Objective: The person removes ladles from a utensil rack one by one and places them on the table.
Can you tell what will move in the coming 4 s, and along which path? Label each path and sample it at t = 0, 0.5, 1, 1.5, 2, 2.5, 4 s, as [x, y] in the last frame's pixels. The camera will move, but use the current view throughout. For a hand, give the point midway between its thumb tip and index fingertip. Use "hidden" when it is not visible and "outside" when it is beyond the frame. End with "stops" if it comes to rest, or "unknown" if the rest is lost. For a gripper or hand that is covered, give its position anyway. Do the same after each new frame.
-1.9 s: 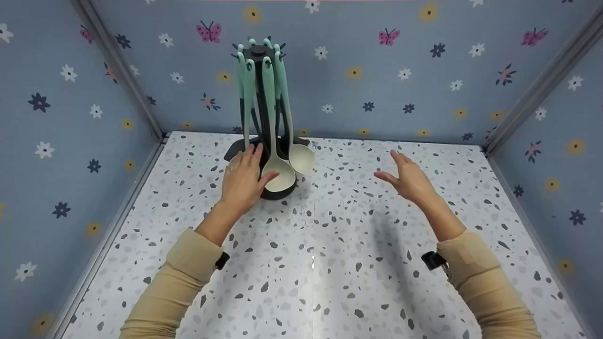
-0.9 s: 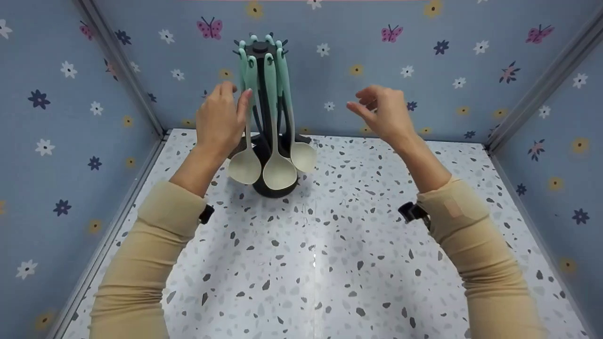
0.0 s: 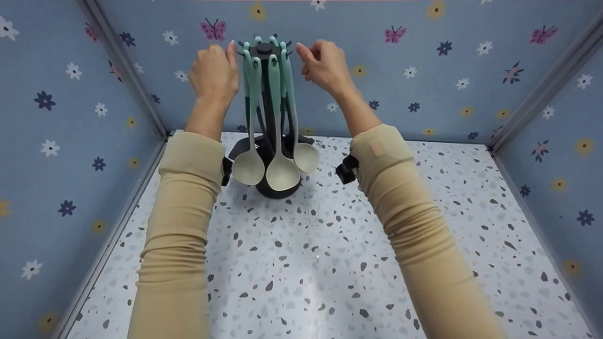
black utensil rack with hanging ladles: [271, 121] [271, 121] [272, 121] [273, 122] [277, 122] [296, 127] [345, 144]
small beige ladle with mint handle: [295, 114] [295, 114] [295, 114] [297, 115] [302, 116] [319, 120] [376, 136]
large beige ladle with mint handle: [278, 126] [278, 126] [279, 126] [281, 127] [286, 129] [304, 133] [359, 148]
left hand: [226, 54] [233, 50] [237, 52] [240, 53] [247, 53] [266, 58] [331, 72]
right hand: [292, 51] [280, 50] [286, 53] [293, 54] [301, 56] [319, 59] [384, 77]

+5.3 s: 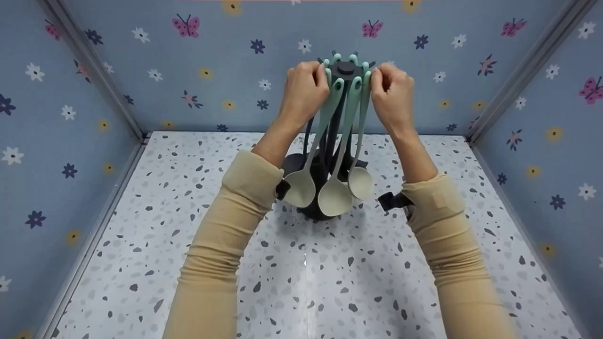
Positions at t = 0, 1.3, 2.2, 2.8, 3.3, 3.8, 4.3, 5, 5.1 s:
left hand: [316, 73] [318, 72] [330, 68] stops
right hand: [367, 75] [368, 76] [369, 77] [368, 77] [368, 109] [352, 143] [347, 154] [352, 154] [354, 153]

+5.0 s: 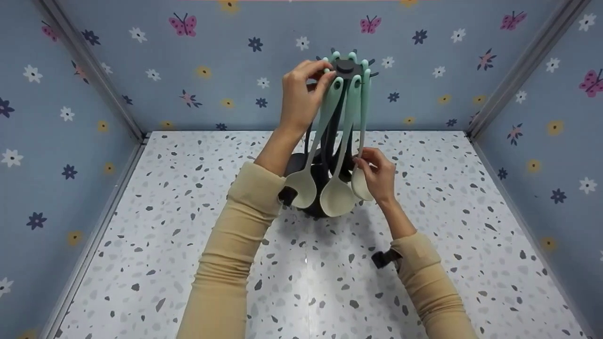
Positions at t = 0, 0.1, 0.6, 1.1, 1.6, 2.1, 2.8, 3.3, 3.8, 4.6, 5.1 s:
small beige ladle with mint handle: [363, 135] [364, 134] [373, 132] [390, 134] [388, 162] [380, 184] [372, 199] [371, 201] stops
right hand: [351, 151] [353, 150] [362, 148] [373, 153] [375, 174] [371, 193] [368, 204] [366, 206] [367, 207] [364, 185] [352, 173]

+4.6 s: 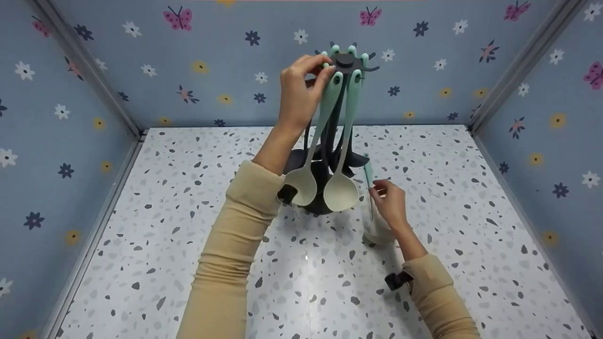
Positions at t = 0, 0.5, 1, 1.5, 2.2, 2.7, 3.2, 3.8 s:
large beige ladle with mint handle: [346, 139] [346, 139] [346, 139] [346, 141] [347, 142] [355, 144] [379, 148] [400, 160]
right hand: [364, 182] [352, 169] [338, 161] [333, 157] [334, 160] [342, 161] [366, 164] [389, 173]

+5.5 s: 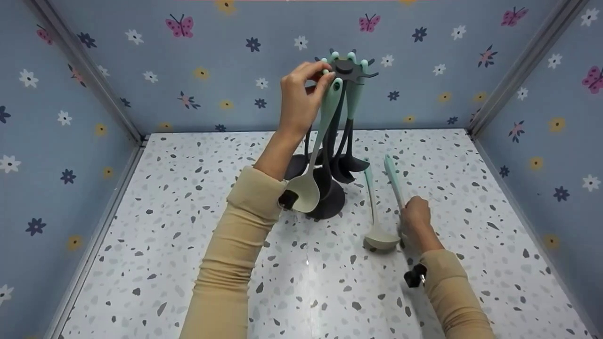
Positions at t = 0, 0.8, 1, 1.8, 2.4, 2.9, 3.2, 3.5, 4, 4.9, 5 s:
right hand: [399, 206] [398, 207] [397, 208] [383, 182] [361, 160] [345, 148] [339, 145] [336, 141] [334, 138] [339, 140] [340, 140]

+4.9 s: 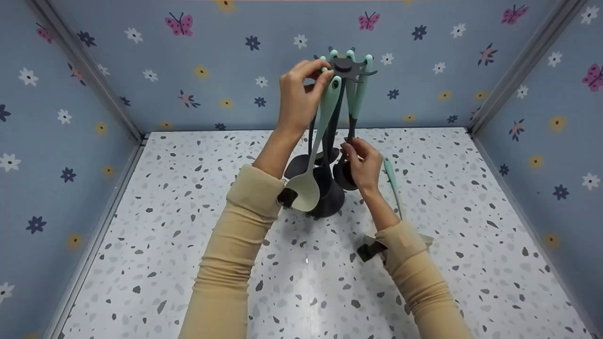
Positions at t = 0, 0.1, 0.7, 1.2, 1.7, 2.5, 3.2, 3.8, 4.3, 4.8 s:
black ladle with mint handle: [353, 123] [353, 124] [359, 121] [371, 126] [397, 138] [424, 163] [432, 182] [431, 192] [429, 199] [428, 202]
right hand: [339, 138] [339, 138] [342, 135] [355, 139] [385, 148] [415, 167] [424, 183] [425, 194] [426, 200] [427, 201]

